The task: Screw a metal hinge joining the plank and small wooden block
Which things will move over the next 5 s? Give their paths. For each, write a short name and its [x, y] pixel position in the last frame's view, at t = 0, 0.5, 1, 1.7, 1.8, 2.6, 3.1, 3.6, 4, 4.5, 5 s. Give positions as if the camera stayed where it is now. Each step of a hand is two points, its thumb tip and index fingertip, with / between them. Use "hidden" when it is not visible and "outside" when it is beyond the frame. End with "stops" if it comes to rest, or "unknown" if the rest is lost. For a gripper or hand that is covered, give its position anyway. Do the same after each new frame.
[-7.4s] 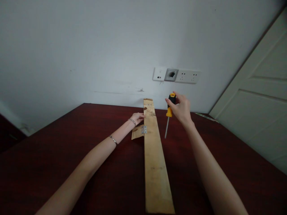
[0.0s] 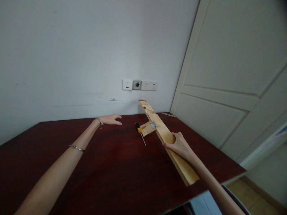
black and yellow screwdriver: [140, 131] [140, 131] [140, 131] [140, 131] [140, 131] [141, 131] [145, 124] [149, 120] [155, 112] [163, 116] [162, 117]
long wooden plank: [164, 132] [173, 135] [170, 136] stops
small hinged wooden block: [147, 129] [158, 133] stops
left hand: [122, 124]/[122, 118] [126, 124]/[128, 122] [124, 122]/[127, 122] [132, 123]/[133, 122] [137, 123]/[135, 123] [142, 126]/[138, 128] [146, 119]/[143, 122] [150, 112]/[147, 116] [140, 110]/[139, 114] [123, 118]/[124, 122] [122, 118]/[123, 122]
right hand: [164, 143]/[169, 135] [174, 144]/[180, 139] [172, 144]/[177, 139] [172, 146]/[178, 139] [172, 146]/[178, 139] [173, 138]/[177, 134] [153, 122]/[155, 126] unknown

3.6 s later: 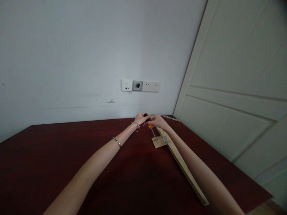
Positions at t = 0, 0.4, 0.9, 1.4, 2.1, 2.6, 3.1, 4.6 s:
black and yellow screwdriver: [150, 126] [157, 117] [165, 121] [165, 122] [167, 124] stops
left hand: [151, 117]/[148, 121] [140, 114]/[138, 118] [121, 123]/[123, 127] [120, 123]/[121, 127] [108, 125]/[107, 127] [106, 135]/[101, 130] unknown

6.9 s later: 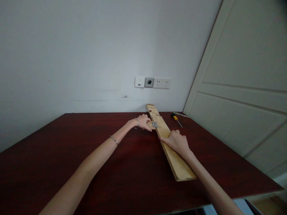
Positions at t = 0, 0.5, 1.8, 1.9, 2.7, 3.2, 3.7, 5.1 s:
black and yellow screwdriver: [176, 118] [176, 118] [176, 118] [176, 118] hidden hidden [173, 115] [139, 112]
long wooden plank: [165, 134] [143, 140] [141, 142] [141, 142] [142, 146] stops
small hinged wooden block: [150, 125] [129, 131] [128, 136] [128, 135] [126, 139] stops
left hand: [152, 132]/[149, 124] [129, 139]/[131, 129] [127, 143]/[130, 132] [127, 143]/[131, 132] unknown
right hand: [160, 136]/[172, 135] [137, 144]/[151, 141] [134, 150]/[148, 146] [134, 150]/[148, 145] [167, 115]/[172, 113] [167, 118]/[171, 114] [174, 118]/[173, 118] [137, 109]/[142, 102]

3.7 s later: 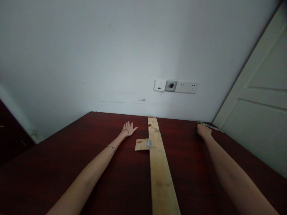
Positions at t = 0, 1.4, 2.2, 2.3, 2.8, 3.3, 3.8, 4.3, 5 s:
black and yellow screwdriver: [199, 125] [160, 120] [154, 120] [152, 121] [156, 119] [154, 120] stops
left hand: [137, 127]/[132, 123] [137, 127]/[132, 123] [137, 127]/[132, 123] [137, 127]/[132, 123] [143, 152]/[146, 137] [142, 154]/[144, 140] stops
right hand: [200, 129]/[199, 128] [157, 117]/[163, 108] [151, 120]/[155, 110] [151, 120]/[155, 110] [154, 118]/[159, 109] [153, 120]/[157, 110] [152, 120]/[157, 110] [152, 121]/[156, 110] [153, 121]/[157, 105]

